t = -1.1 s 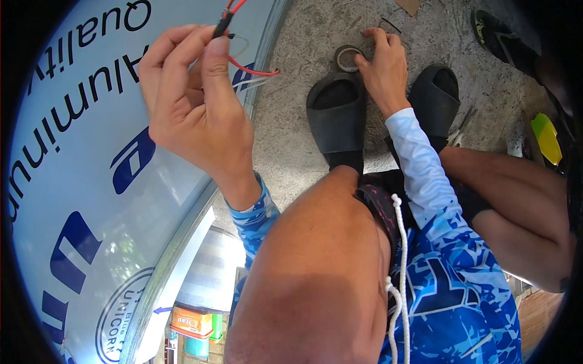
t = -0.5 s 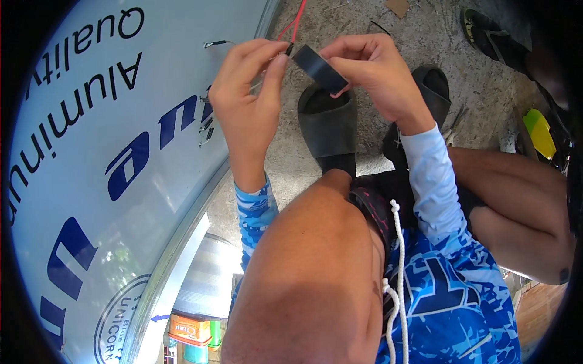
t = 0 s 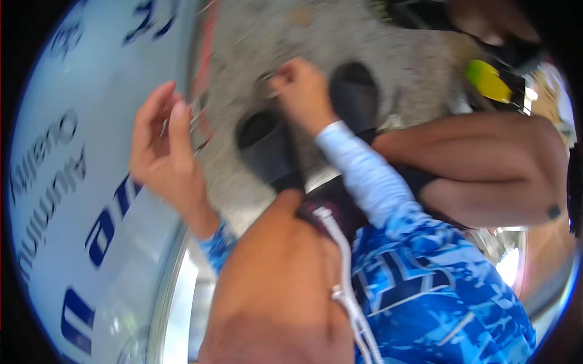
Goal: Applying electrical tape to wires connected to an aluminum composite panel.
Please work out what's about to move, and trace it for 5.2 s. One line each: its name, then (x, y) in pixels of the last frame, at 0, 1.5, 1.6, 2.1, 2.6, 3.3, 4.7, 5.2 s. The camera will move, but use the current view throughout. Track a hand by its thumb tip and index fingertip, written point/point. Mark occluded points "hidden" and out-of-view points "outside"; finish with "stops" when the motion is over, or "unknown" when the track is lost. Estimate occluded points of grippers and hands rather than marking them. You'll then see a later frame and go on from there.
bundle of red and white wires: (200, 107) (215, 94) (215, 94) (207, 97) (203, 103) (199, 107) (200, 126) (202, 122)
strip of black electrical tape: (553, 212) hidden hidden (193, 144) (175, 121) (180, 112) (186, 117) (193, 116)
left hand: (187, 103)/(179, 85) (539, 285)/(536, 282) (536, 294)/(532, 291) (184, 158)/(188, 153) (164, 134)/(165, 136) (161, 118)/(164, 114) (179, 122)/(158, 109) (180, 122)/(176, 115)
right hand: (276, 82)/(286, 73) (267, 58)/(273, 46) (263, 58)/(269, 48) (213, 90)/(212, 83) (196, 88)/(190, 91) (201, 99)/(195, 92) (211, 115)/(222, 105) (209, 114)/(219, 108)

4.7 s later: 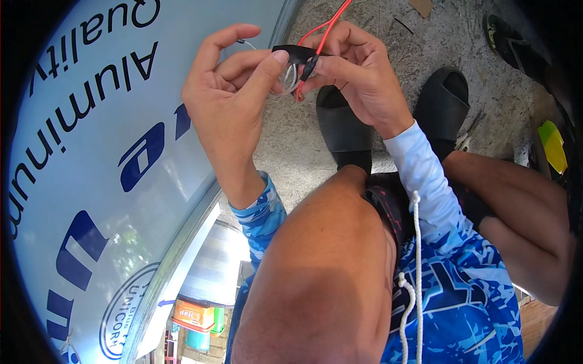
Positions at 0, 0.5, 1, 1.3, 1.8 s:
left hand: (285, 54)/(260, 33) (282, 57)/(275, 48) (277, 53)/(275, 48) (282, 54)/(275, 46) (280, 51)/(282, 43)
right hand: (319, 62)/(334, 57) (315, 60)/(328, 58) (308, 54)/(326, 53) (310, 55)/(333, 53) (310, 59)/(309, 35)

